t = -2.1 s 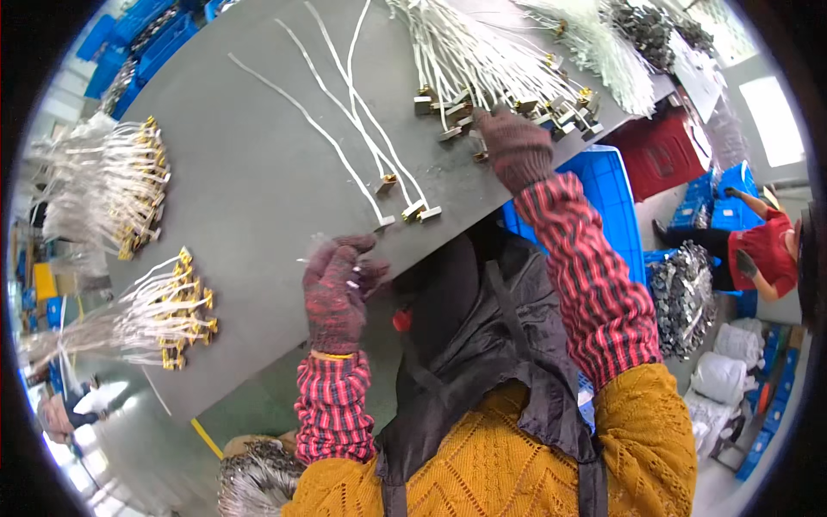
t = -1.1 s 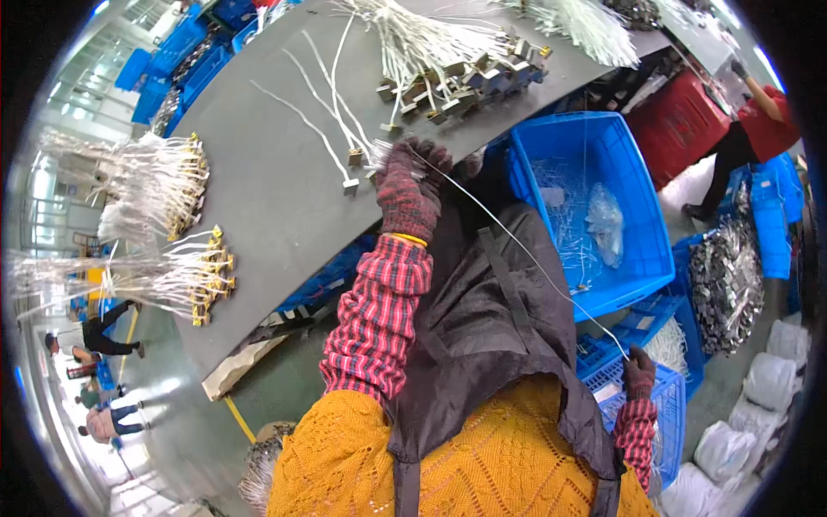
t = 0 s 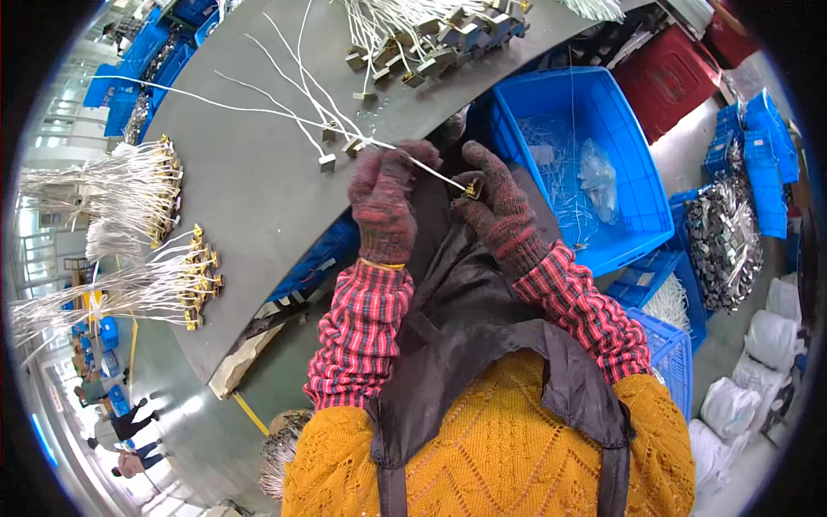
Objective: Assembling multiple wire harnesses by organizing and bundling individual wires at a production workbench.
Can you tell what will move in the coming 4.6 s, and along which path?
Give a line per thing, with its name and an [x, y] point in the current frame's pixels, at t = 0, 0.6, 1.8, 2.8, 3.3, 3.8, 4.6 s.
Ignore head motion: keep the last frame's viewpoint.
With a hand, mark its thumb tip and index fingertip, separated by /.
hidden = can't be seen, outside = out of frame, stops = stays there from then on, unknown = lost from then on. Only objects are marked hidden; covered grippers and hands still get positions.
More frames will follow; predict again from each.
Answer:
white wire with metal connector: [291, 116] [287, 83] stops
white wire with metal connector: hidden [373, 38] [511, 193] [351, 107] [280, 125] [262, 101] [262, 101]
white wire with metal connector: hidden hidden hidden hidden hidden [388, 33] [510, 191]
bunch of short white sleeves: [371, 149] [274, 160] [339, 121] [354, 139] [362, 149] [291, 144] [354, 118]
left hand: [398, 154]/[420, 154] [287, 150]/[294, 158] [355, 107]/[365, 103] [424, 136]/[445, 137] [383, 143]/[395, 143] [306, 141]/[318, 138] [369, 106]/[383, 102]
right hand: [458, 211]/[467, 155] [374, 103]/[367, 86] [635, 320]/[634, 314] [484, 192]/[491, 152] [402, 174]/[410, 121] [407, 100]/[407, 85] [628, 327]/[630, 318]

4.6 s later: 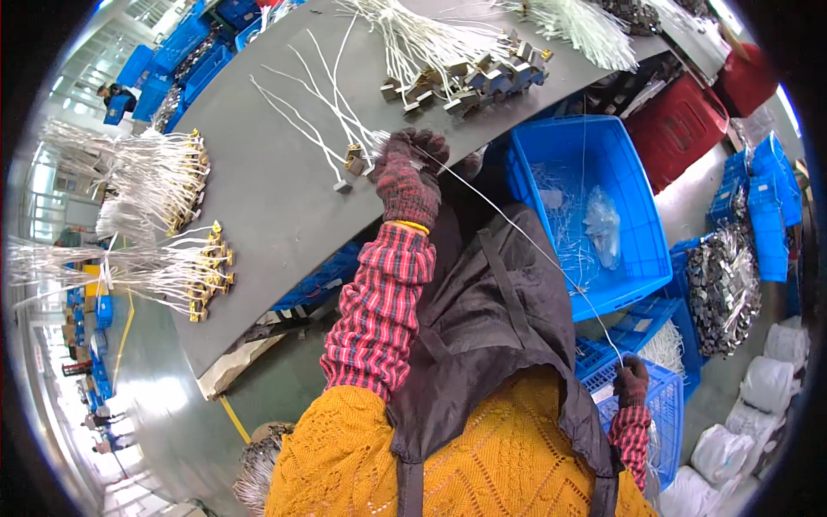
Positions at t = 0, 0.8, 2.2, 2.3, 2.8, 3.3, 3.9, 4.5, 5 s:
white wire with metal connector: [517, 229] [372, 116] hidden hidden hidden hidden hidden hidden hidden
white wire with metal connector: hidden hidden [440, 106] [440, 106] [434, 129] [511, 235] [497, 231] [399, 133] [359, 123]
bunch of short white sleeves: [384, 145] hidden [402, 163] [394, 176] [426, 153] [382, 137] [365, 145] [378, 160] [388, 173]
left hand: [399, 136]/[411, 133] [438, 164]/[454, 166] [436, 176]/[429, 165] [416, 171]/[417, 167] [454, 150]/[452, 151] [400, 130]/[410, 130] [378, 135]/[392, 134] [460, 172]/[477, 175] [423, 171]/[437, 175]
right hand: [621, 368]/[624, 360] [507, 239]/[513, 203] [516, 192]/[532, 178] [505, 194]/[519, 183] [506, 236]/[503, 228] [620, 364]/[622, 357] [622, 360]/[625, 353] [515, 242]/[517, 225] [463, 228]/[477, 188]

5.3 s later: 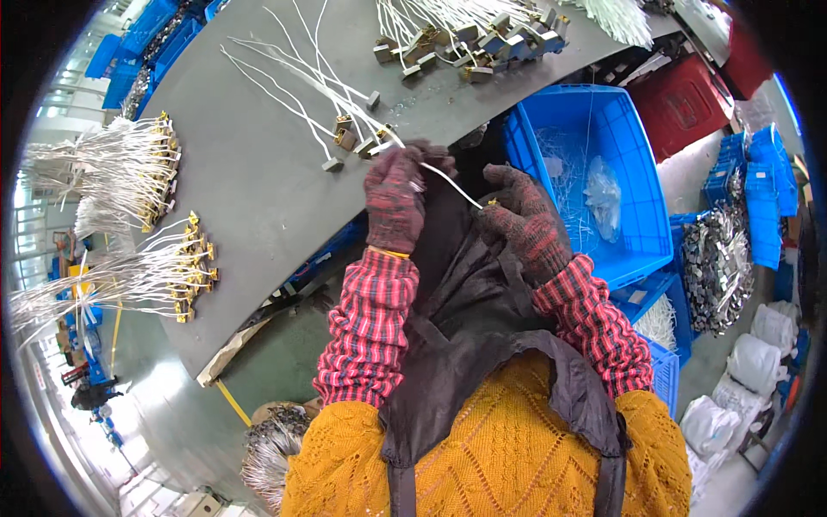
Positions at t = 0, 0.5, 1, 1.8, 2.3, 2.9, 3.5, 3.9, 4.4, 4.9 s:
white wire with metal connector: [355, 110] [304, 128] hidden hidden hidden hidden hidden hidden hidden hidden
white wire with metal connector: hidden hidden [436, 20] [524, 187] [525, 197] [507, 196] [422, 86] [355, 91] [335, 100] [411, 182]
bunch of short white sleeves: [394, 158] [389, 164] [301, 124] [453, 137] [373, 102] [347, 113] [384, 139] [411, 160] [356, 133] [303, 110]
left hand: [412, 152]/[428, 153] [394, 159]/[413, 156] [318, 123]/[329, 126] [469, 122]/[483, 122] [399, 91]/[412, 91] [364, 104]/[374, 101] [495, 162]/[513, 166] [419, 142]/[441, 143] [424, 163]/[427, 157] [325, 83]/[335, 77]
right hand: [485, 218]/[492, 174] [458, 208]/[465, 156] [469, 98]/[460, 72] [608, 312]/[611, 298] [623, 337]/[625, 326] [618, 328]/[620, 317] [527, 230]/[530, 189] [480, 216]/[492, 159] [455, 211]/[469, 157] [478, 245]/[458, 220]

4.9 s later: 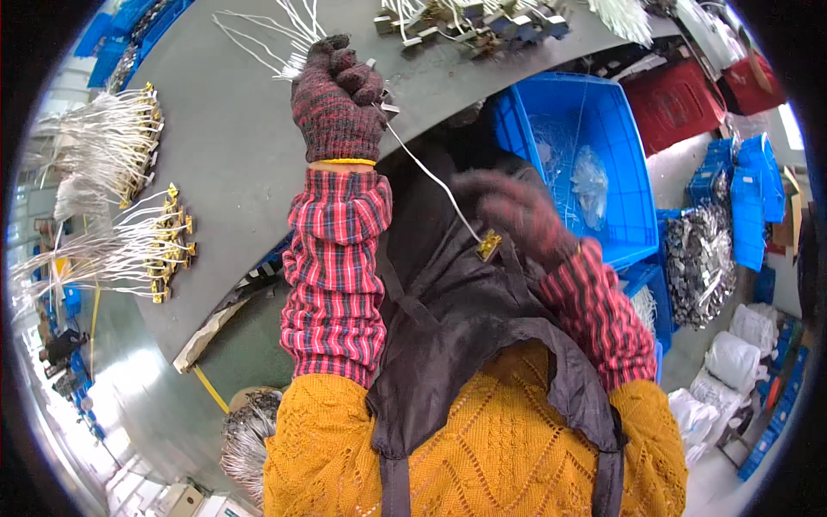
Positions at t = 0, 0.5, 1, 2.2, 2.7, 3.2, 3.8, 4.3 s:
white wire with metal connector: [407, 150] [462, 169] [488, 175] hidden hidden hidden hidden hidden
white wire with metal connector: hidden hidden hidden [468, 4] [540, 161] [547, 184] [541, 187] [546, 209]
bunch of short white sleeves: [300, 70] hidden hidden [336, 97] [490, 110] [391, 74] [375, 71] hidden
left hand: [326, 44]/[337, 38] outside outside [357, 89]/[374, 84] [502, 101]/[517, 106] [413, 65]/[428, 62] [391, 61]/[404, 58] [445, 79]/[450, 73]
right hand: [475, 216]/[453, 191] [448, 160]/[431, 157] [472, 162]/[460, 146] [517, 74]/[511, 51] [590, 303]/[595, 288] [626, 322]/[629, 312] [621, 334]/[623, 325] [599, 327]/[598, 315]

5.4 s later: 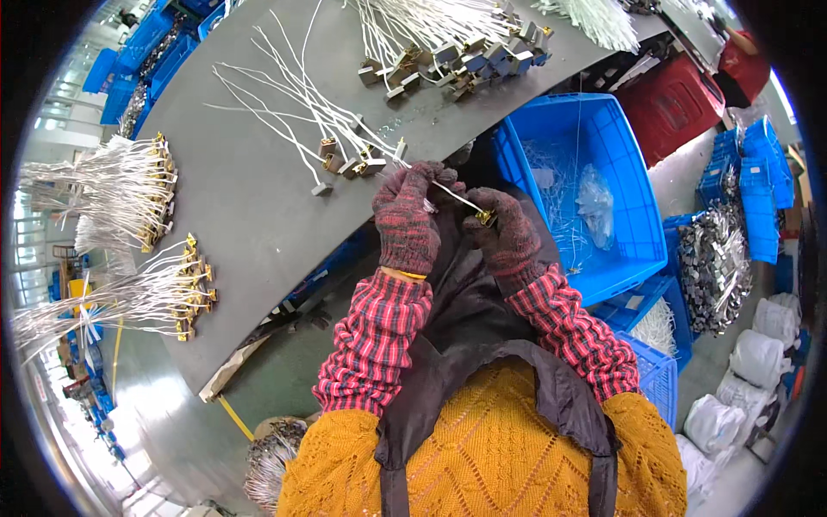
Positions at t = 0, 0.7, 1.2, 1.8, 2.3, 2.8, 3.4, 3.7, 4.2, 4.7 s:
white wire with metal connector: [375, 140] [322, 78] [340, 80] stops
white wire with metal connector: hidden hidden [477, 51] [532, 231] [523, 237] [506, 228] [391, 144] [342, 131] hidden hidden
white wire with metal connector: hidden hidden hidden hidden hidden hidden hidden hidden [420, 34] [496, 137]
bunch of short white sleeves: [407, 178] [297, 198] [394, 169] [423, 140] [378, 135] [349, 138] [379, 155] [343, 154] [293, 154] [476, 154]
left hand: [421, 168]/[437, 168] [304, 185]/[323, 180] [419, 168]/[433, 168] [444, 125]/[460, 125] [394, 116]/[414, 114] [360, 127]/[383, 120] [397, 146]/[429, 145] [421, 169]/[444, 173] [315, 143]/[327, 150] [506, 158]/[509, 153]
right hand: [465, 230]/[478, 198] [379, 166]/[373, 118] [530, 119]/[543, 109] [613, 364]/[612, 359] [620, 363]/[622, 356] [615, 342]/[615, 336] [505, 219]/[506, 197] [469, 210]/[479, 178] [455, 93]/[462, 58] [540, 259]/[540, 247]

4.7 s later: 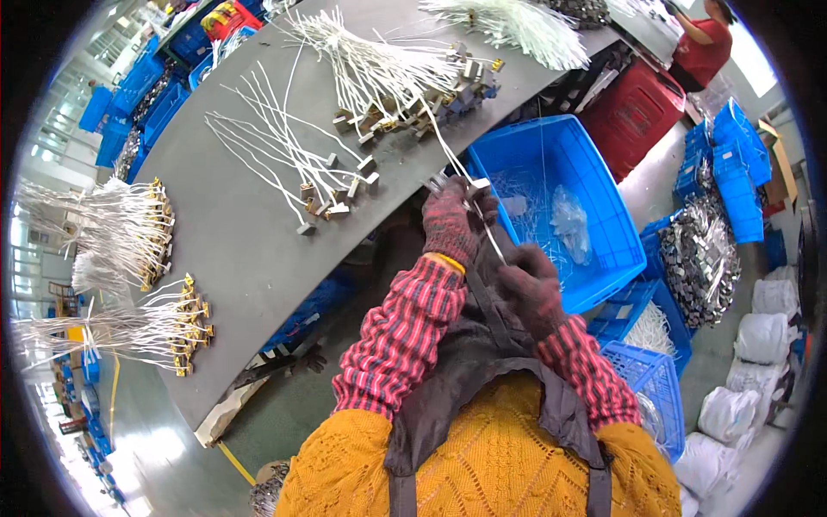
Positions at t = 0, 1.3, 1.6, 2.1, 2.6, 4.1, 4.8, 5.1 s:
white wire with metal connector: [455, 168] [466, 227] [436, 232] [442, 235] [328, 179] [265, 192] stops
white wire with metal connector: [430, 119] [430, 119] [430, 119] [430, 119] [430, 119] [491, 228] [482, 223] [370, 144]
bunch of short white sleeves: [439, 186] [346, 180] [280, 198] [280, 200] [332, 203] [363, 181] [352, 181] [412, 202]
left hand: [467, 186]/[469, 182] [357, 171]/[374, 168] [290, 182]/[307, 175] [285, 187]/[301, 178] [354, 188]/[372, 186] [380, 167]/[396, 164] [368, 165]/[384, 162] [434, 194]/[449, 198]
right hand: [506, 272]/[505, 262] [589, 356]/[589, 346] [596, 330]/[594, 321] [607, 346]/[607, 335] [495, 285]/[495, 254] [613, 360]/[611, 350] [601, 352]/[597, 343] [496, 267]/[496, 237]

